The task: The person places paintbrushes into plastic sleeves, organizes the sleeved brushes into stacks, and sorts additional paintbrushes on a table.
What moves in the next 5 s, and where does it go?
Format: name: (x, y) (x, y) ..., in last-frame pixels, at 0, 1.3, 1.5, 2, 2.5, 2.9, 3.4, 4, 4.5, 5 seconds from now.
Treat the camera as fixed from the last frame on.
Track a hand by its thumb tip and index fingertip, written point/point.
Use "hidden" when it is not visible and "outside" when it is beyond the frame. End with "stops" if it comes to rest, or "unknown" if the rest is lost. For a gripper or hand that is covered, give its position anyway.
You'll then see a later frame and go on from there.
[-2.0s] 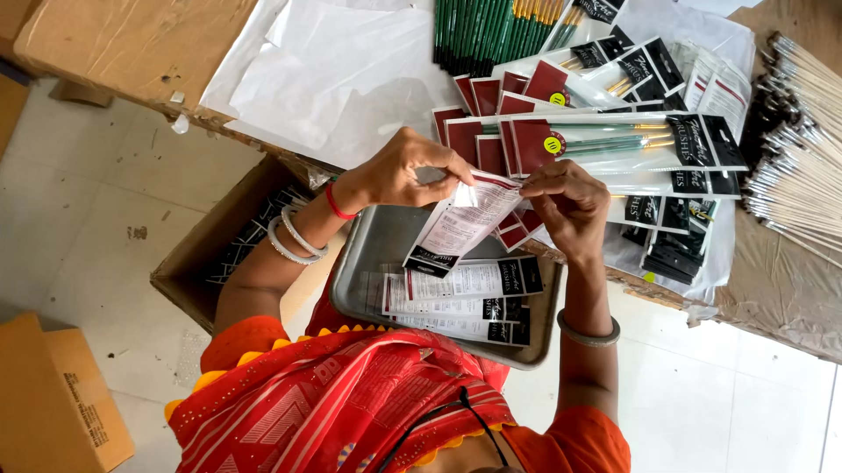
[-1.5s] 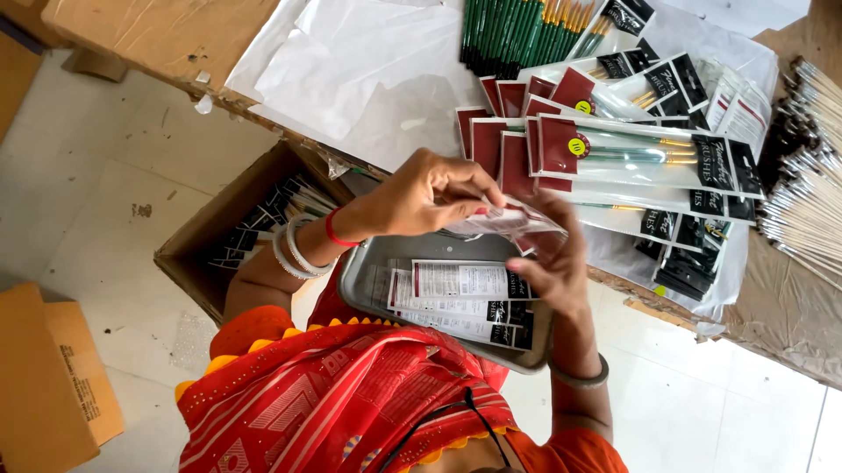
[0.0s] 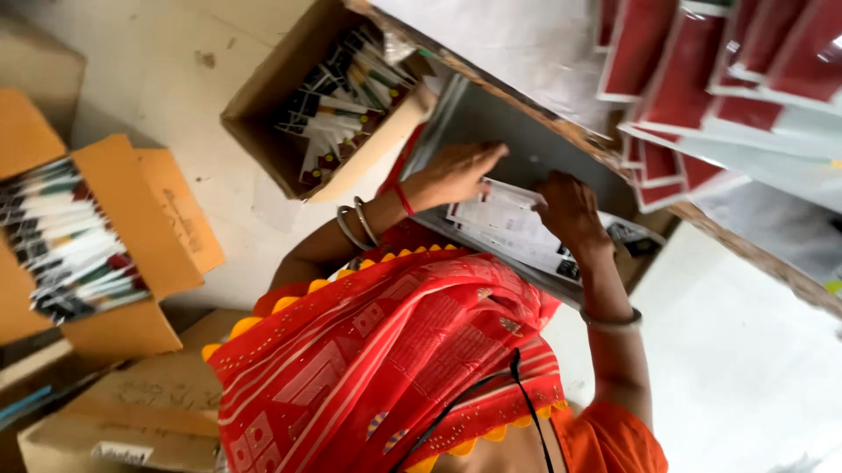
sleeved brush pack with black header: (520, 221) (591, 256) (581, 242) (574, 244) (565, 242) (554, 232) outside outside stops
sleeved brush pack with black header: (537, 265) (537, 265) (537, 265) (537, 265) (537, 265) (537, 265) (537, 265) (511, 228) (486, 197) (539, 222)
left hand: (489, 184)/(501, 150) (576, 261)/(612, 251) (552, 234)/(587, 222) (559, 258)/(561, 252) (524, 232)/(547, 240) (536, 236)/(542, 233) (487, 214)/(502, 191) (459, 202)/(473, 192) (520, 235)/(511, 149) (571, 218)/(582, 205)
right hand: (533, 204)/(537, 190) (633, 256)/(640, 246) (746, 326)/(747, 309) (626, 260)/(632, 263) (615, 266)/(609, 263) (615, 268)/(641, 257) outside (500, 243)/(506, 214) (533, 245)/(543, 229) (567, 250)/(571, 244)

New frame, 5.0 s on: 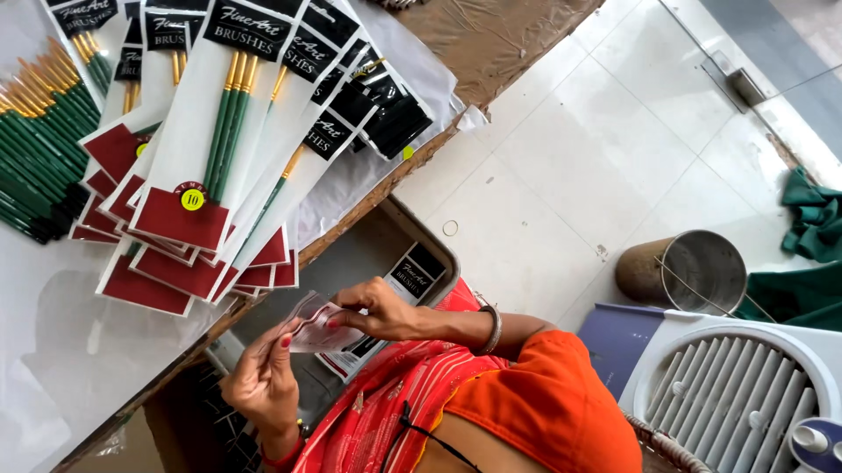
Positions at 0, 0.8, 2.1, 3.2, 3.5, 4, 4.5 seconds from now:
sleeved brush pack with black header: (322, 326) (210, 362) (203, 361) hidden hidden (98, 184) (98, 184)
sleeved brush pack with black header: (384, 309) (384, 309) (384, 309) (384, 309) (362, 327) (327, 320) (299, 327)
left hand: (285, 332)/(280, 320) (298, 313)/(291, 295) (233, 308)/(223, 302) (322, 346)/(307, 333) (340, 348)/(329, 345) (271, 343)/(272, 328) (262, 341)/(252, 324)
right hand: (334, 324)/(331, 319) (295, 311)/(263, 305) (294, 236)/(295, 239) unknown

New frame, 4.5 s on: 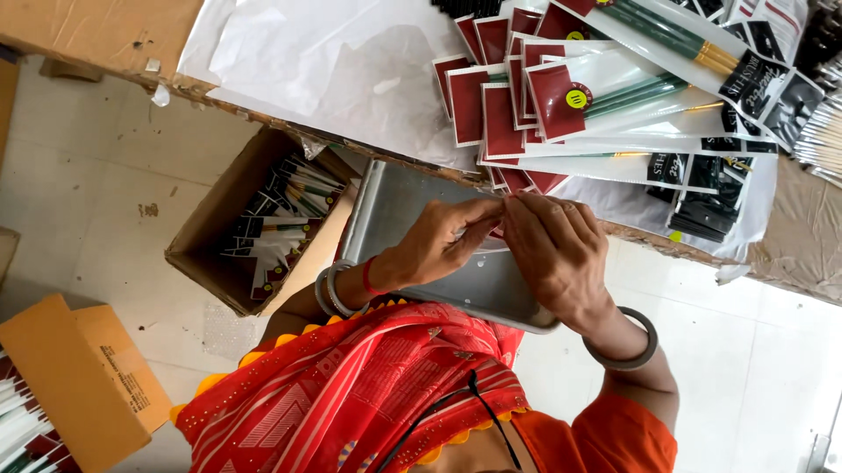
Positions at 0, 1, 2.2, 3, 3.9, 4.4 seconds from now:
sleeved brush pack with black header: (638, 92) (638, 92) (638, 92) (638, 92) (688, 60) (679, 57)
sleeved brush pack with black header: (684, 50) (684, 50) (684, 50) outside outside (610, 13)
sleeved brush pack with black header: (489, 236) (504, 203) (818, 344) (691, 152) (699, 140) (698, 144)
stack of sleeved brush packs: (612, 99) (612, 99) (612, 99) (652, 58) (648, 71) (642, 75)
left hand: (496, 223)/(511, 207) (492, 194)/(496, 182) (561, 91)/(577, 86) (611, 18)/outside outside (635, 22)/(617, 8)
right hand: (510, 216)/(515, 196) (557, 193)/(564, 193) (743, 315)/(781, 310) (636, 197)/(682, 176) (664, 154)/(665, 134) (690, 128)/(663, 112)

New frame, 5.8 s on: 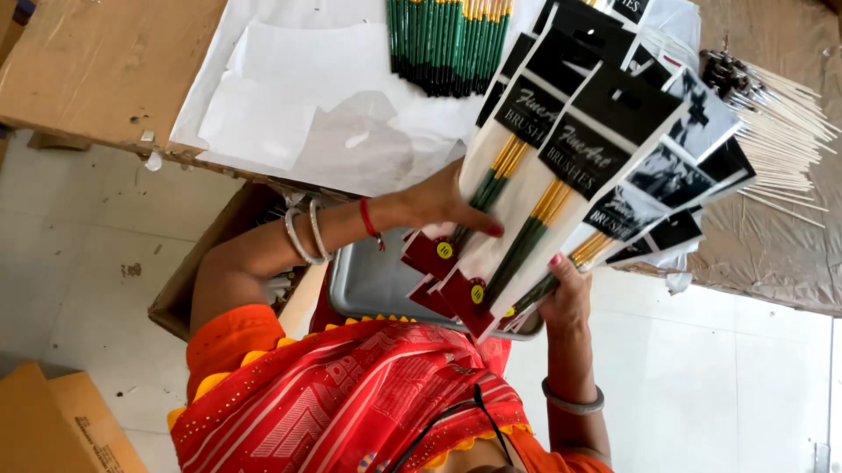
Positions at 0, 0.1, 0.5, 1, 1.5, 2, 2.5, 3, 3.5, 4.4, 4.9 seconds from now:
sleeved brush pack with black header: (553, 204) (545, 233) hidden hidden hidden hidden hidden hidden hidden hidden hidden
stack of sleeved brush packs: (572, 184) (571, 200) (463, 295) (448, 311) (435, 325) (426, 303) (459, 212) (530, 163) (543, 182) (423, 335) (482, 275)
left hand: (494, 236)/(511, 171) (482, 255)/(497, 177) (411, 312)/(432, 248) (394, 304)/(422, 265) (401, 299)/(418, 262) (373, 291)/(392, 272) (445, 244)/(458, 220) (519, 185)/(529, 177) (483, 268)/(494, 222) (365, 310)/(381, 266) (271, 299)/(262, 265)
right hand: (555, 257)/(548, 233) (543, 275)/(542, 247) (497, 321)/(498, 300) (493, 327)/(482, 293) (479, 332)/(469, 313) (466, 327)/(460, 302) (486, 282)/(486, 250) (568, 166)/(540, 174) (574, 300)/(553, 264) (475, 336)/(463, 320) (539, 338)/(516, 332)

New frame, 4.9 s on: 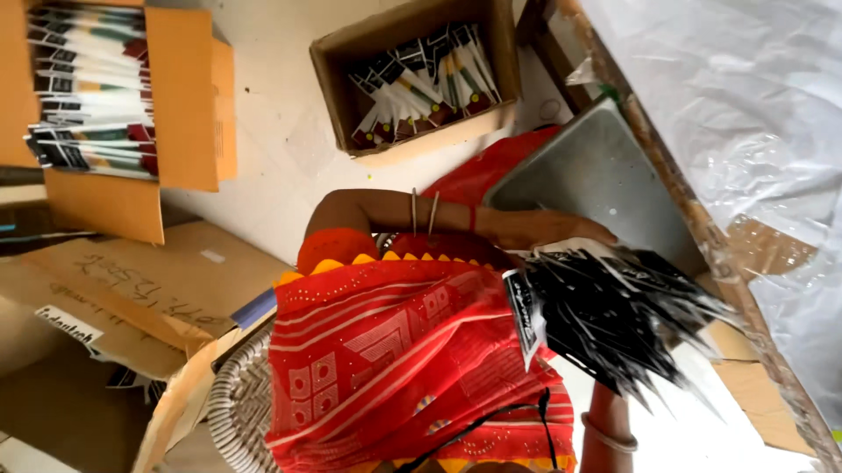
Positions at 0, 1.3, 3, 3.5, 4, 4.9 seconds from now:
stack of sleeved brush packs: (605, 309) (422, 120) (390, 100) (391, 99) (362, 117) (362, 117)
open brown cardboard box: (417, 76) (418, 120) (397, 120) (397, 120) (359, 157) (357, 113)
grey metal tray: (605, 210) (649, 272) hidden hidden hidden (545, 308)
left hand: (416, 192)/(424, 146) (373, 210)/(367, 196) (376, 144)/(368, 120) (423, 134)/(396, 109) (433, 173)/(425, 146) (543, 338)/(559, 294)
right hand: (608, 405)/(589, 380) (527, 260)/(576, 227) unknown

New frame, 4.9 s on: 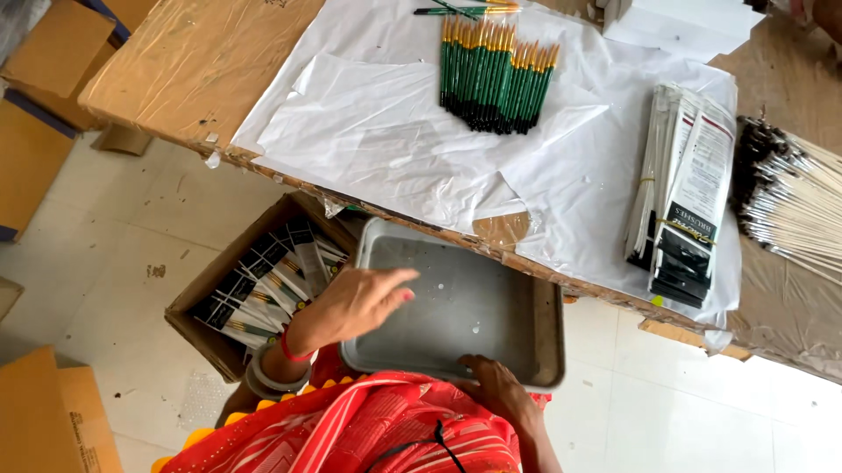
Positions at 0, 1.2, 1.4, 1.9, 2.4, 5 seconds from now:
grey metal tray: (454, 309) (440, 261) stops
bunch of green paintbrushes: (535, 87) (535, 87) (535, 87) (544, 67) (499, 71) (514, 73)
few loose green paintbrushes: (463, 9) hidden hidden hidden hidden outside
left hand: (408, 299)/(410, 273) outside/(439, 2) (435, 4)/(429, 32) (439, 3)/(431, 25) unknown

